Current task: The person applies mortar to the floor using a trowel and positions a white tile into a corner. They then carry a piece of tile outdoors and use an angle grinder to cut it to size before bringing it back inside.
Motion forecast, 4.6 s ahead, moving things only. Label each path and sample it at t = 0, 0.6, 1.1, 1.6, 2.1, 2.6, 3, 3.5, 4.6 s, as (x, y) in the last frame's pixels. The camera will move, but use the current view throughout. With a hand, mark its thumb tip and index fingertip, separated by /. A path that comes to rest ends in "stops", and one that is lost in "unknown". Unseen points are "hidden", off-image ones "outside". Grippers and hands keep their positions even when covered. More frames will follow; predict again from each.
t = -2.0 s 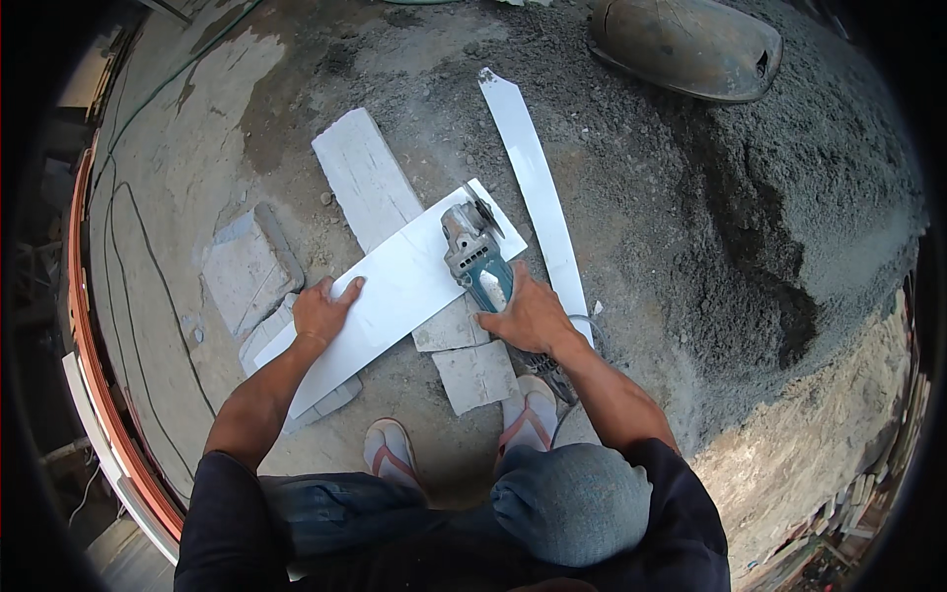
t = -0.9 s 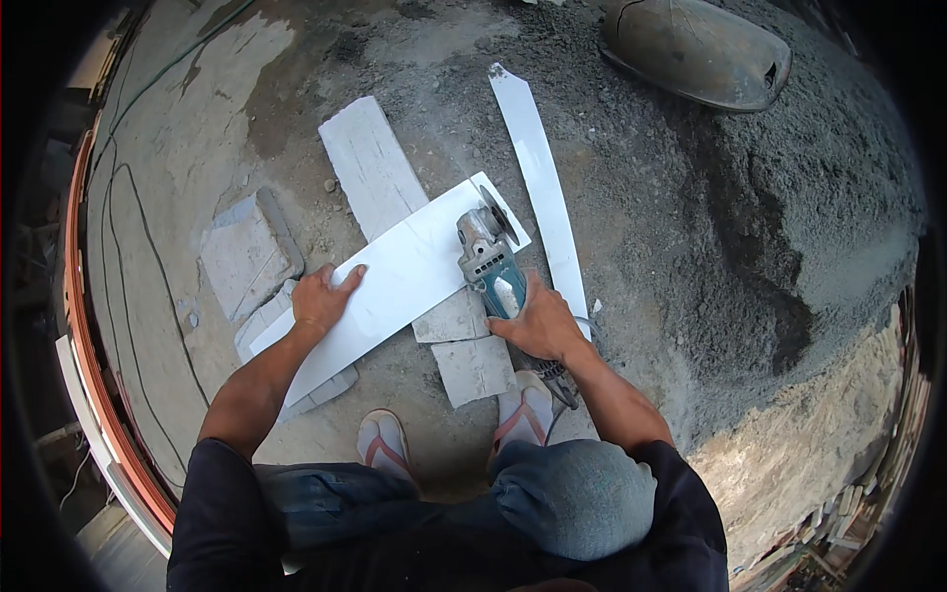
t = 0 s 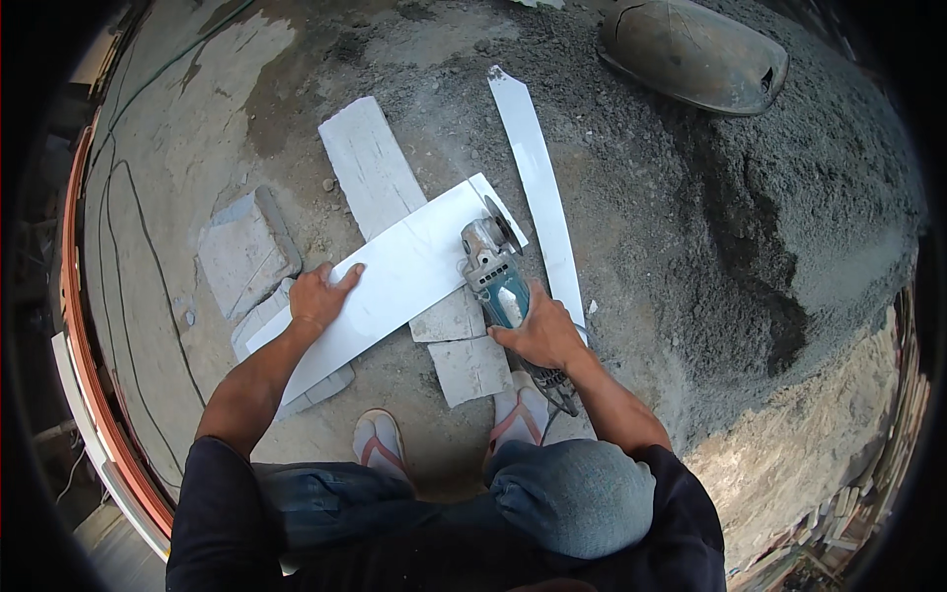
teal angle grinder: (500, 286) (502, 292) (504, 294) (517, 311) (463, 225) stops
right hand: (498, 333)/(530, 286) (504, 340)/(534, 292) (506, 343)/(535, 295) (514, 358)/(543, 310) (464, 269)/(501, 229) (461, 273)/(494, 235) (464, 274)/(494, 237) (461, 274)/(497, 237) (462, 274)/(500, 242)

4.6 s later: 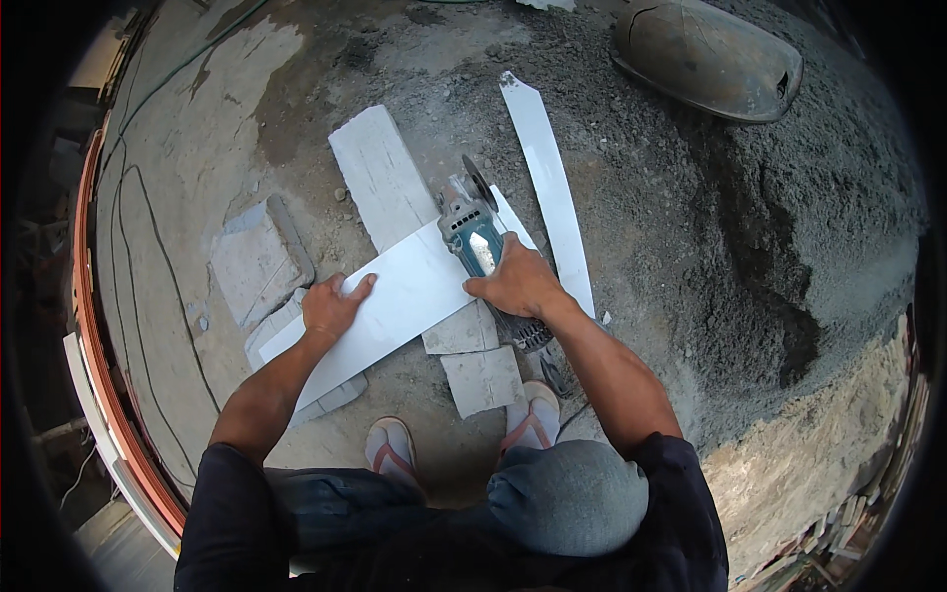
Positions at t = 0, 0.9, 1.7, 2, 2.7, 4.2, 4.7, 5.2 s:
teal angle grinder: (476, 243) (480, 248) (485, 253) (487, 256) (492, 263) (500, 280) (504, 289) (512, 298)
right hand: (475, 288)/(514, 254) (478, 295)/(518, 259) (485, 302)/(522, 262) (488, 305)/(525, 265) (491, 312)/(529, 269) (502, 331)/(541, 286) (509, 340)/(543, 296) (513, 349)/(548, 306)

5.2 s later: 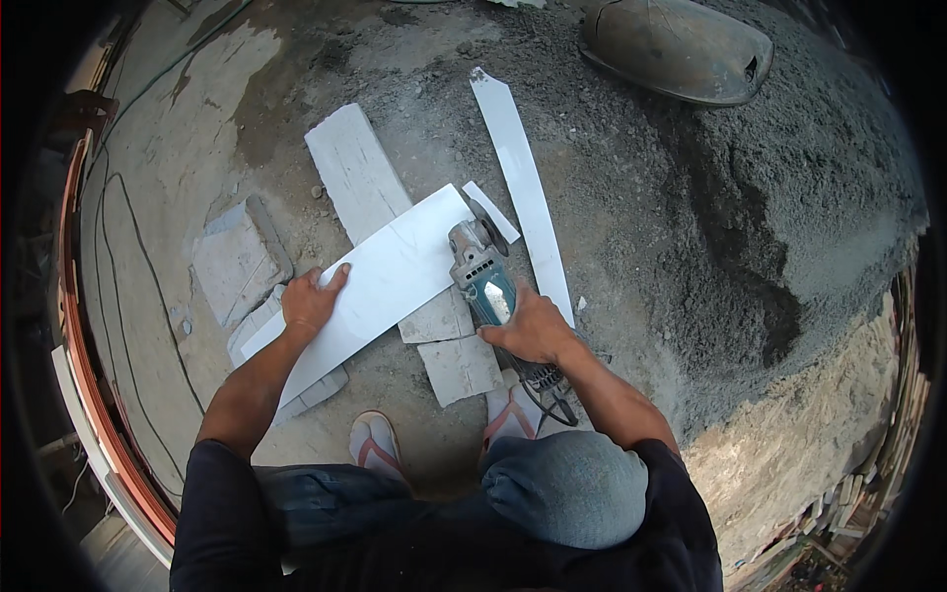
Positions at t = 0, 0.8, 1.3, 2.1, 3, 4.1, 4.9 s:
white rectangular tile: (373, 284) (356, 299) (356, 299) (185, 390) outside hidden hidden
teal angle grinder: (485, 284) (528, 278) (522, 262) (426, 219) (388, 260) hidden hidden
left hand: (347, 270)/(321, 286) (531, 342)/(491, 285) (500, 308)/(470, 243) (177, 405)/(183, 417) outside unknown
right hand: (488, 333)/(522, 291) (508, 324)/(523, 291) (504, 288)/(525, 256) (417, 262)/(454, 213) (425, 372)/(457, 293) unknown

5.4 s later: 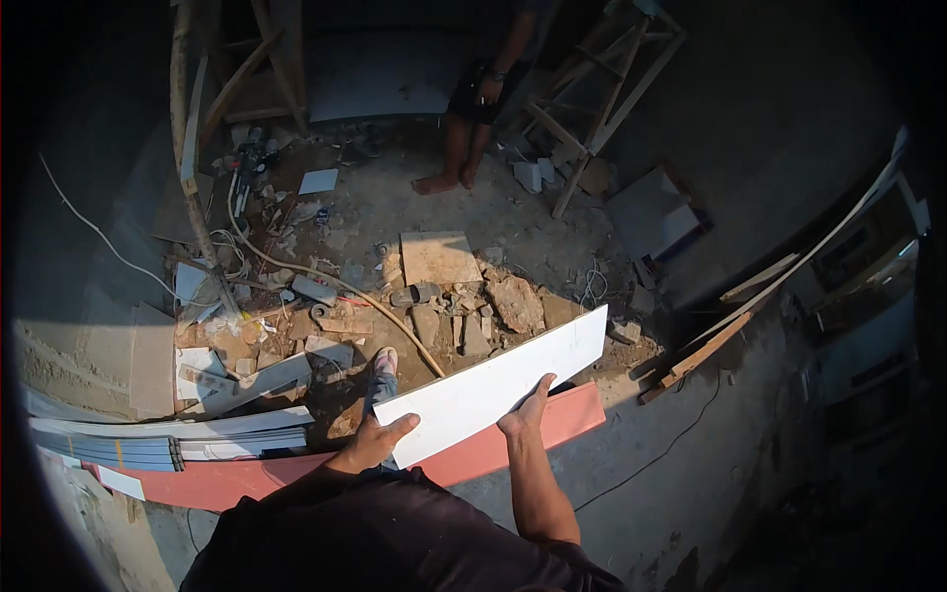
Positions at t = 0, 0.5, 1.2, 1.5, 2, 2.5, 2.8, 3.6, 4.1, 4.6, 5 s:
white rectangular tile: (496, 389) (411, 238) (413, 145) (420, 118) (404, 89) (404, 61) (418, 49) (421, 39) (407, 24) (431, 13) (451, 2)
left hand: (415, 420)/(411, 389) (376, 229)/(379, 227) (375, 110)/(377, 113) (382, 83)/(387, 81) (366, 54)/(369, 59) (359, 24)/(372, 30) (378, 16)/(385, 24) (397, 15)/(397, 21) (394, 0)/(393, 6) outside outside
right hand: (555, 374)/(524, 357) (445, 248)/(423, 251) (458, 153)/(452, 164) (462, 130)/(458, 142) (454, 104)/(450, 113) (454, 78)/(453, 92) (459, 67)/(462, 80) (459, 49)/(462, 61) (444, 37)/(440, 48) (458, 30)/(451, 40) (473, 14)/(471, 21)

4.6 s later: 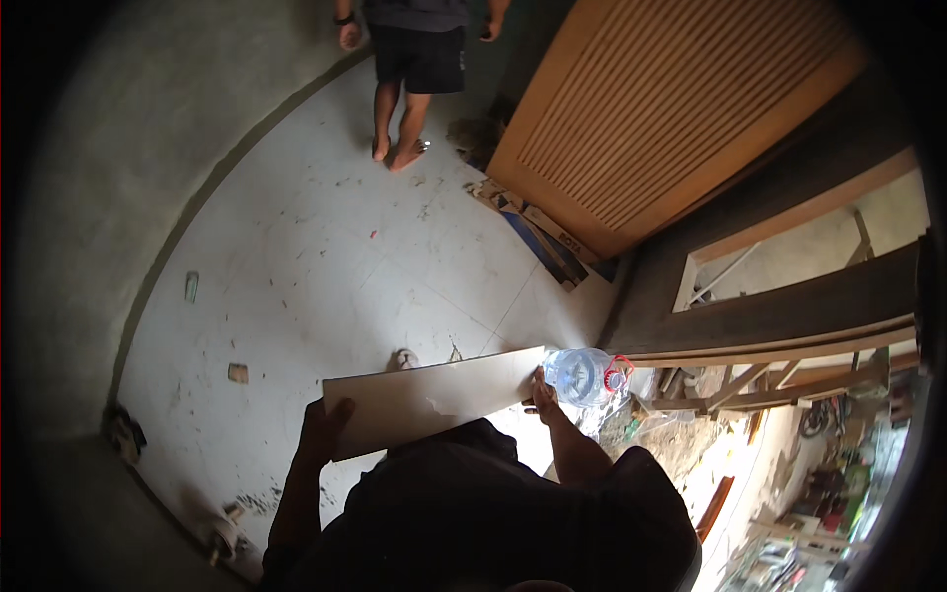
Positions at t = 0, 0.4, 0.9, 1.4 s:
white rectangular tile: (435, 398) (361, 213) (409, 91) (422, 28)
left hand: (354, 404)/(356, 405) (259, 180)/(261, 198) (377, 29)/(386, 37) outside
right hand: (540, 368)/(528, 382) (457, 196)/(457, 214) (458, 169)/(458, 182) (477, 73)/(478, 80)

